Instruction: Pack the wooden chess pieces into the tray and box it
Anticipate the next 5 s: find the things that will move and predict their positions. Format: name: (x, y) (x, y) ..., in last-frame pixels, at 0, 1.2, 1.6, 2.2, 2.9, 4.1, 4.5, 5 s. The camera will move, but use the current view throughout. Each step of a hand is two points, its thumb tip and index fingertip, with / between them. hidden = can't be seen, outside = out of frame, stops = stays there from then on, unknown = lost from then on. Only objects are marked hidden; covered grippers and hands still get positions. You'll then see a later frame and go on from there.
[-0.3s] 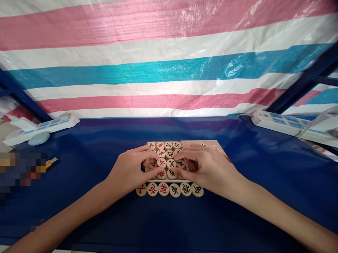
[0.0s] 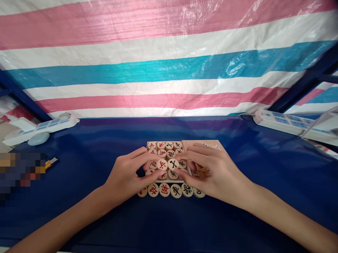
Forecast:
wooden chess piece with red 兵: (162, 165) (163, 176) (164, 179) (165, 178) (165, 177) (166, 209) (166, 206) (166, 206)
wooden chess piece with black 士: (173, 164) (176, 174) (177, 179) (178, 179) (178, 178) (179, 207) stops
left hand: (159, 171)/(162, 161) (161, 181)/(163, 170) (161, 185)/(163, 173) (161, 186)/(163, 173) (160, 184)/(163, 171) (166, 223)/(146, 205) (159, 186)/(147, 188) (152, 160)/(149, 156)
right hand: (181, 170)/(175, 161) (184, 182)/(178, 168) (185, 188)/(181, 174) (185, 189)/(181, 176) (185, 187)/(181, 173) (184, 215)/(197, 211) (186, 198)/(198, 199) (187, 165)/(182, 156)

